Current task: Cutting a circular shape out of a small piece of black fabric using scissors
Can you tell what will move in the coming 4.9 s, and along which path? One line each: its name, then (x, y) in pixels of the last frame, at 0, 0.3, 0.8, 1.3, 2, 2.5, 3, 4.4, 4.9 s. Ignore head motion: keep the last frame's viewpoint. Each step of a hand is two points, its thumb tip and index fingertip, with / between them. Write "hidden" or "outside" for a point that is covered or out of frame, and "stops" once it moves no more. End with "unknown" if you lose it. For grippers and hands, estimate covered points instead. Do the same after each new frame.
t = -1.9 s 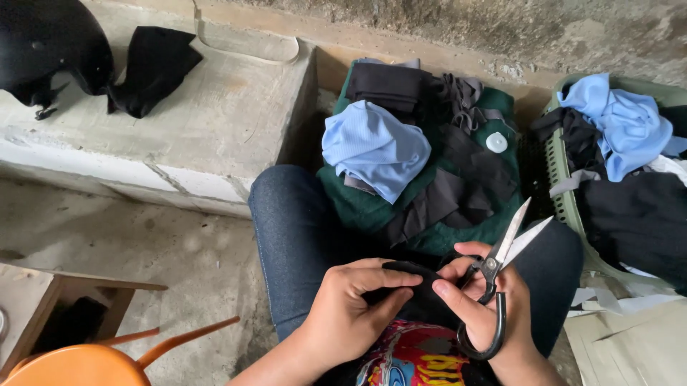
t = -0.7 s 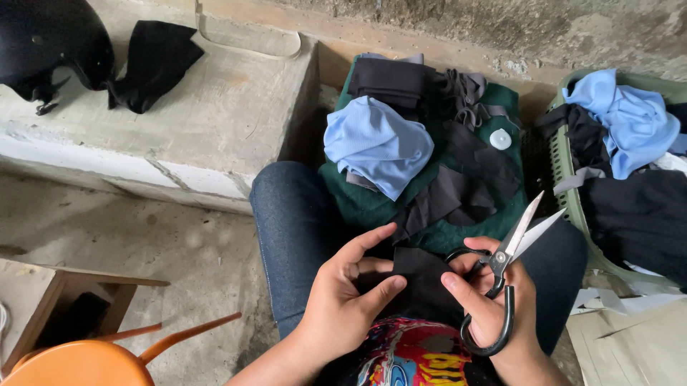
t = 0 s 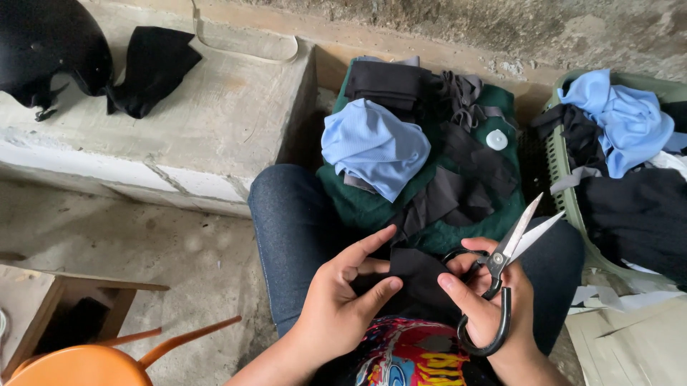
black-handled scissors: (497, 263) (496, 262) (481, 267) (496, 263) (492, 264) (493, 262) (496, 260) (500, 260) (462, 304)
left hand: (400, 279)/(393, 225) (404, 283)/(417, 289) (410, 284)/(425, 291) (405, 288)/(415, 280) (404, 278)/(421, 264) (393, 278)/(418, 256) (408, 287)/(417, 254) (413, 288)/(410, 251) (410, 284)/(405, 244)
right hand: (445, 277)/(465, 244) (446, 279)/(464, 245) (435, 284)/(449, 250) (445, 272)/(465, 243) (442, 274)/(463, 243) (442, 273)/(462, 243) (445, 270)/(466, 241) (464, 274)/(468, 245) (449, 316)/(446, 324)

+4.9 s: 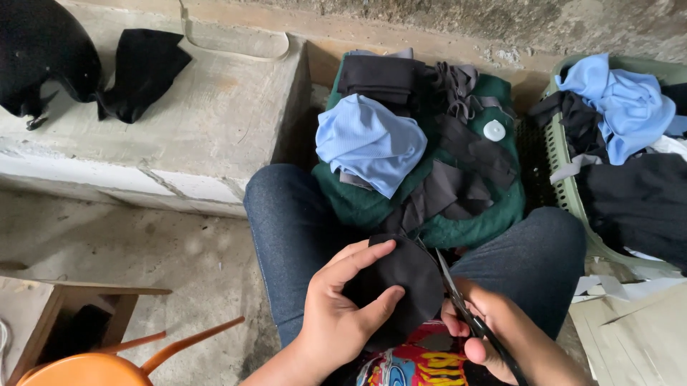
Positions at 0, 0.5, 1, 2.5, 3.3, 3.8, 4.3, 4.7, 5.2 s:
black-handled scissors: (458, 302) (455, 298) (454, 298) (479, 270) (480, 259) (487, 263) (482, 261) (480, 258) (476, 254)
left hand: (403, 286)/(396, 245) (401, 288)/(395, 246) (401, 288)/(396, 248) (404, 295)/(401, 254) (407, 286)/(416, 264) (405, 287)/(413, 264) (421, 293)/(412, 263) stops
right hand: (444, 315)/(443, 322) (464, 338)/(457, 329) (456, 336)/(458, 329) (454, 309)/(445, 254) (438, 282)/(445, 247) (438, 282)/(449, 247) (436, 282)/(448, 245) (434, 280)/(445, 246) (431, 277)/(440, 241)

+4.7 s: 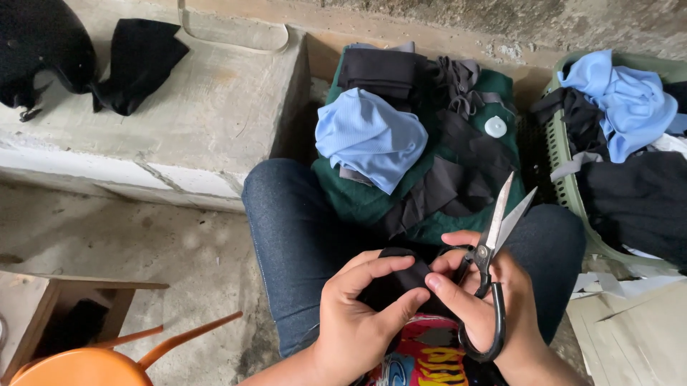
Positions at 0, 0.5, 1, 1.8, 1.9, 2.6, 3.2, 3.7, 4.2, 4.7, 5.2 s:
black-handled scissors: (482, 255) (477, 251) (477, 261) (481, 253) (479, 254) (474, 255) (432, 298) stops
small round black fabric piece: (408, 280) (408, 282) (403, 278) (410, 285) (411, 287) (400, 277) (378, 265) stops
left hand: (428, 291)/(413, 263) (422, 291)/(410, 259) (411, 281)/(398, 245) (391, 272)/(412, 281) (391, 272)/(416, 275) (410, 278)/(402, 263) (388, 265)/(378, 246) stops
right hand: (435, 277)/(446, 243) (432, 274)/(441, 238) (434, 286)/(442, 248) (435, 275)/(446, 239) (435, 277)/(445, 240) (436, 277)/(441, 241) (433, 330)/(424, 317) (434, 331)/(436, 325) (430, 331)/(426, 322) (422, 329)/(426, 322) (415, 325)/(430, 320)

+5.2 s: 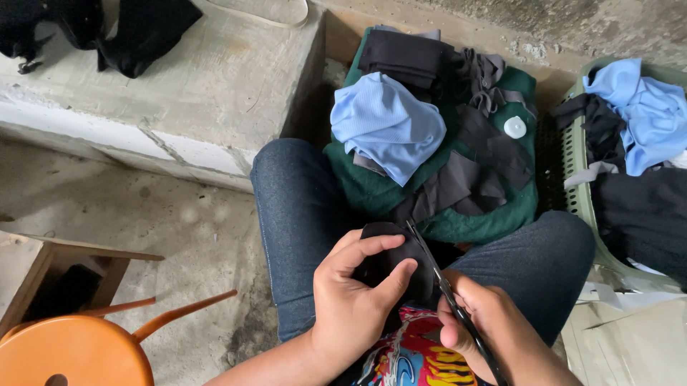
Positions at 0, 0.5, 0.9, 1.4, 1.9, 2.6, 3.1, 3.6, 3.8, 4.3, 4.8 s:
left hand: (411, 260)/(403, 240) (409, 259)/(401, 239) (408, 259)/(400, 239) (406, 259)/(399, 239) (404, 259)/(398, 240) (403, 259)/(397, 240) (404, 258)/(397, 238) (404, 258)/(397, 238) (406, 260)/(399, 240) (420, 273)/(413, 250) (419, 273)/(411, 246)
right hand: (432, 325)/(443, 320) (439, 333)/(446, 319) (438, 332)/(446, 318) (428, 327)/(436, 308) (427, 319)/(429, 300) (430, 321)/(427, 295) (425, 323)/(426, 299) (425, 322)/(427, 296) (434, 324)/(432, 294) (454, 331)/(467, 327) (440, 330)/(454, 325)

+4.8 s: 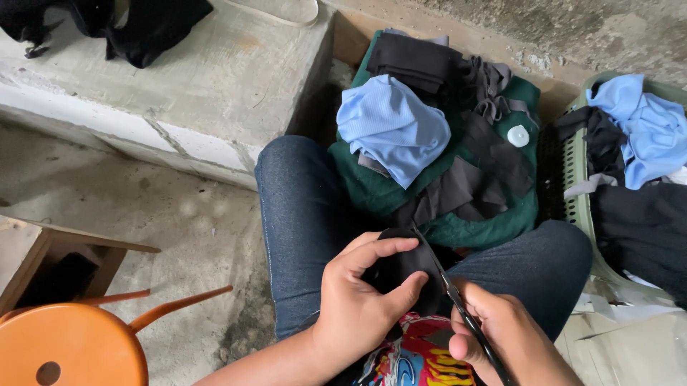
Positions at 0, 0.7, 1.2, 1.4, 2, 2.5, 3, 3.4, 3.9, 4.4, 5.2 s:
small round black fabric piece: (409, 267) (408, 266) (409, 267) (413, 271) (413, 272) (413, 272) (411, 273) (412, 274) (415, 277) stops
left hand: (423, 274)/(416, 246) (421, 270)/(414, 244) (423, 273)/(416, 245) (427, 280)/(422, 252) (428, 279)/(422, 251) (428, 280)/(422, 252) (427, 281)/(421, 253) (426, 282)/(421, 254) (429, 287)/(424, 256) (432, 293)/(430, 261) (429, 293)/(429, 260)
right hand: (441, 331)/(454, 328) (433, 325)/(447, 319) (437, 329)/(462, 322) (461, 331)/(461, 329) (452, 336)/(454, 325) (435, 333)/(440, 306) (449, 331)/(433, 302) (442, 332)/(435, 306) (460, 332)/(463, 331) (439, 330)/(436, 298) (441, 331)/(436, 300)

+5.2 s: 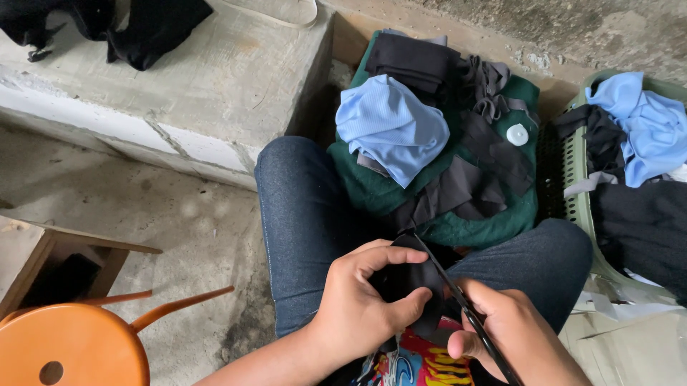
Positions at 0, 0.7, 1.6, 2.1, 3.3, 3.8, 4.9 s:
black-handled scissors: (459, 297) (460, 298) (459, 296) (458, 297) (502, 291) (506, 282) (503, 289)
small round black fabric piece: (412, 280) (411, 280) (413, 285) (412, 285) (420, 284) (424, 288) (425, 288)
left hand: (426, 291)/(426, 259) (424, 290)/(423, 258) (428, 297)/(428, 264) (426, 297)/(428, 268) (433, 295)/(431, 263) (445, 301)/(439, 268) (448, 302)/(446, 279)
right hand: (440, 330)/(435, 299) (436, 328)/(442, 305) (468, 336)/(436, 303) (457, 335)/(434, 301) (462, 314)/(462, 268) (452, 297)/(466, 258) (448, 302)/(466, 264)

